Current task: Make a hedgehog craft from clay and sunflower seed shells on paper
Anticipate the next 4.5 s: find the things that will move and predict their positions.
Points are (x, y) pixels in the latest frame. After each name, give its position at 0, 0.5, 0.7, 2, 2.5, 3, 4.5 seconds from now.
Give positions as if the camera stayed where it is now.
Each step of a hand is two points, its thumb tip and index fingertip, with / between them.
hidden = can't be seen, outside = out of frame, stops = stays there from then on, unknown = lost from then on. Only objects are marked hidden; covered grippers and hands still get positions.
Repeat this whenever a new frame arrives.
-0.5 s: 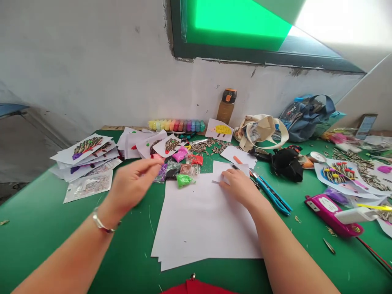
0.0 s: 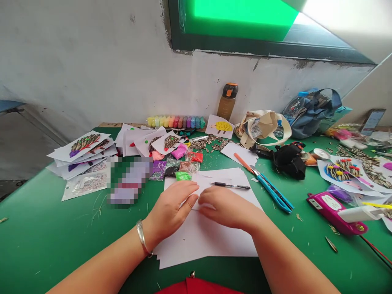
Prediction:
small blank white paper: (217, 188) (212, 193) (203, 199) stops
black pen: (230, 186) (225, 188) (232, 178) (239, 176) stops
small white paper card: (239, 154) (239, 154) (239, 154) (239, 154) (239, 154) (239, 154) (214, 151)
left hand: (195, 198)/(202, 189) (202, 217)/(204, 210) (203, 217)/(204, 213) (201, 215)/(200, 216) (199, 214)/(196, 220) (195, 210)/(196, 217) (201, 217)/(197, 221)
right hand: (205, 204)/(207, 211) (233, 188)/(228, 190) (240, 180)/(237, 185) (215, 172)/(213, 175) (214, 173)/(210, 177) (208, 169)/(205, 172) (206, 161)/(204, 166)

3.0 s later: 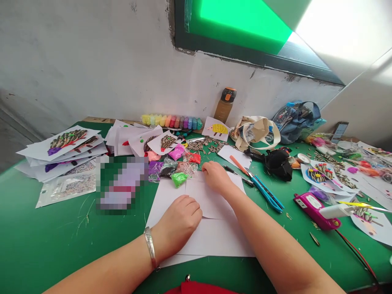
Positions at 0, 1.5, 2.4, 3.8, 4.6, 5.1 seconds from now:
bag of red clay: (192, 158) (192, 158) (192, 162) (189, 191) (188, 187) (187, 186)
small white paper card: (235, 158) (214, 154) stops
left hand: (196, 213)/(198, 220) (203, 220)/(198, 224) (196, 205)/(199, 206) (192, 188)/(193, 189) (196, 193)/(193, 195) (195, 192)/(196, 195)
right hand: (207, 171)/(203, 174) (205, 163)/(202, 167) (201, 165)/(191, 160) (193, 193)/(192, 195) (193, 194)/(199, 199) (194, 195)/(192, 197)

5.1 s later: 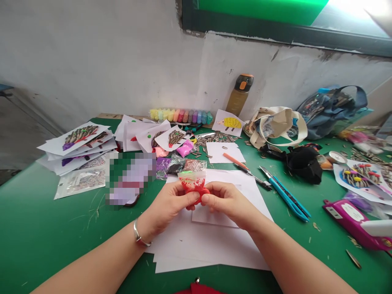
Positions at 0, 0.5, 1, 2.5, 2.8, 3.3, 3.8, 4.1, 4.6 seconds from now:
bag of red clay: (194, 187) (196, 190) (206, 167) (187, 155) stops
bag of magenta clay: (185, 148) (185, 148) (185, 148) (215, 185) (217, 184) (215, 187) (214, 191) (215, 194) (217, 198)
left hand: (203, 193)/(204, 197) (206, 197)/(203, 203) (203, 195)/(202, 205) (209, 221)/(211, 215) (213, 198)/(206, 171) (224, 193)/(220, 192) (221, 193)/(212, 201) (221, 191)/(214, 205) (223, 197)/(219, 207)
right hand: (202, 197)/(200, 199) (204, 196)/(207, 204) (206, 171)/(210, 181) (224, 177)/(224, 178) (226, 178)/(225, 178) (220, 192)/(224, 196) (218, 193)/(226, 198) (219, 193)/(229, 201) (220, 199)/(228, 207)

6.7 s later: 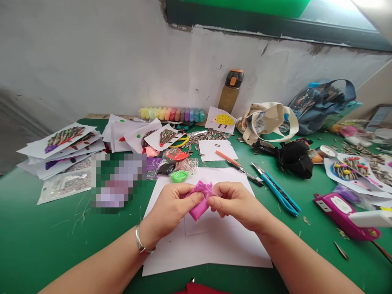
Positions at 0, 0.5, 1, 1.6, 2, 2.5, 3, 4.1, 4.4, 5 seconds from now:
bag of magenta clay: (200, 201) (200, 205) (202, 204) (202, 205) (203, 205) (201, 213) (200, 213) (196, 216) (198, 218) (203, 220)
left hand: (205, 194)/(203, 207) (206, 195)/(205, 210) (206, 195)/(206, 209) (205, 193)/(208, 203) (208, 198)/(208, 207) (208, 202)/(206, 213) (209, 202)/(199, 215) (208, 194)/(197, 213) (207, 196)/(196, 213) (211, 199)/(200, 220)
right hand: (206, 202)/(214, 207) (205, 202)/(211, 208) (206, 201)/(214, 206) (213, 199)/(208, 202) (218, 198)/(217, 210) (214, 217)/(212, 219) (213, 208)/(206, 205) (206, 204)/(200, 204) (207, 202)/(200, 204) (210, 203)/(206, 206)

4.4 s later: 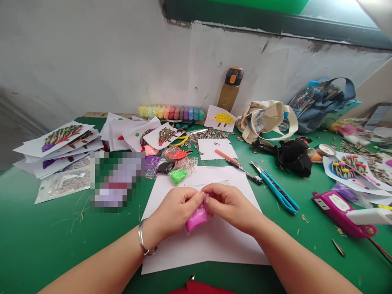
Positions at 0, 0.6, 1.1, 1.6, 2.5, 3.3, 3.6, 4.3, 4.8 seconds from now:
bag of magenta clay: (197, 216) (202, 218) (201, 214) (194, 202) (178, 160) stops
small lump of magenta clay: hidden hidden hidden (213, 189) (220, 178) (227, 176) (227, 176) (228, 176) (231, 176)
left hand: (207, 194)/(195, 212) (211, 197)/(199, 219) (207, 194)/(194, 212) (200, 180)/(188, 200) (178, 167)/(173, 151) (192, 184)/(198, 173) (194, 185)/(200, 177) (210, 213)/(213, 200) (206, 214)/(211, 202)
right hand: (206, 200)/(199, 202) (209, 201)/(205, 204) (207, 197)/(204, 202) (215, 183)/(210, 185) (222, 179)/(220, 171) (228, 165)/(222, 168) (224, 172)/(222, 168) (225, 167)/(220, 168) (230, 162)/(224, 172)

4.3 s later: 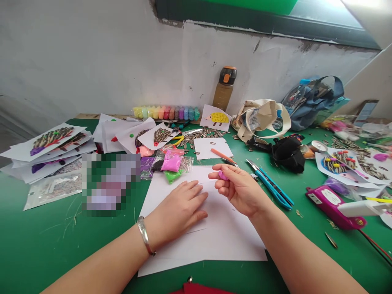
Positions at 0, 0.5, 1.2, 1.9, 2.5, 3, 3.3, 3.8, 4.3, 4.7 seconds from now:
black pen: (231, 163) (231, 163) (231, 163) (231, 163) (231, 163) (231, 163) (232, 163) (236, 162) (224, 193) (226, 199)
small lump of magenta clay: (223, 175) (226, 175) (222, 177) (219, 179) (212, 174) (203, 174) stops
left hand: (206, 213)/(209, 199) (202, 214)/(207, 202) (203, 214)/(207, 201) (204, 213)/(207, 202) (200, 209)/(201, 206) (200, 210)/(202, 208) (201, 210)/(203, 210) (199, 203)/(200, 199) (198, 212)/(197, 202) (192, 210)/(197, 202)
right hand: (220, 166)/(215, 168) (224, 161)/(219, 171) (216, 169)/(213, 174) (215, 179)/(211, 173) (208, 175)/(205, 168) (222, 164)/(216, 165) (240, 167)/(236, 169) (236, 161)/(234, 152) (213, 183)/(207, 188) (213, 196)/(210, 199)

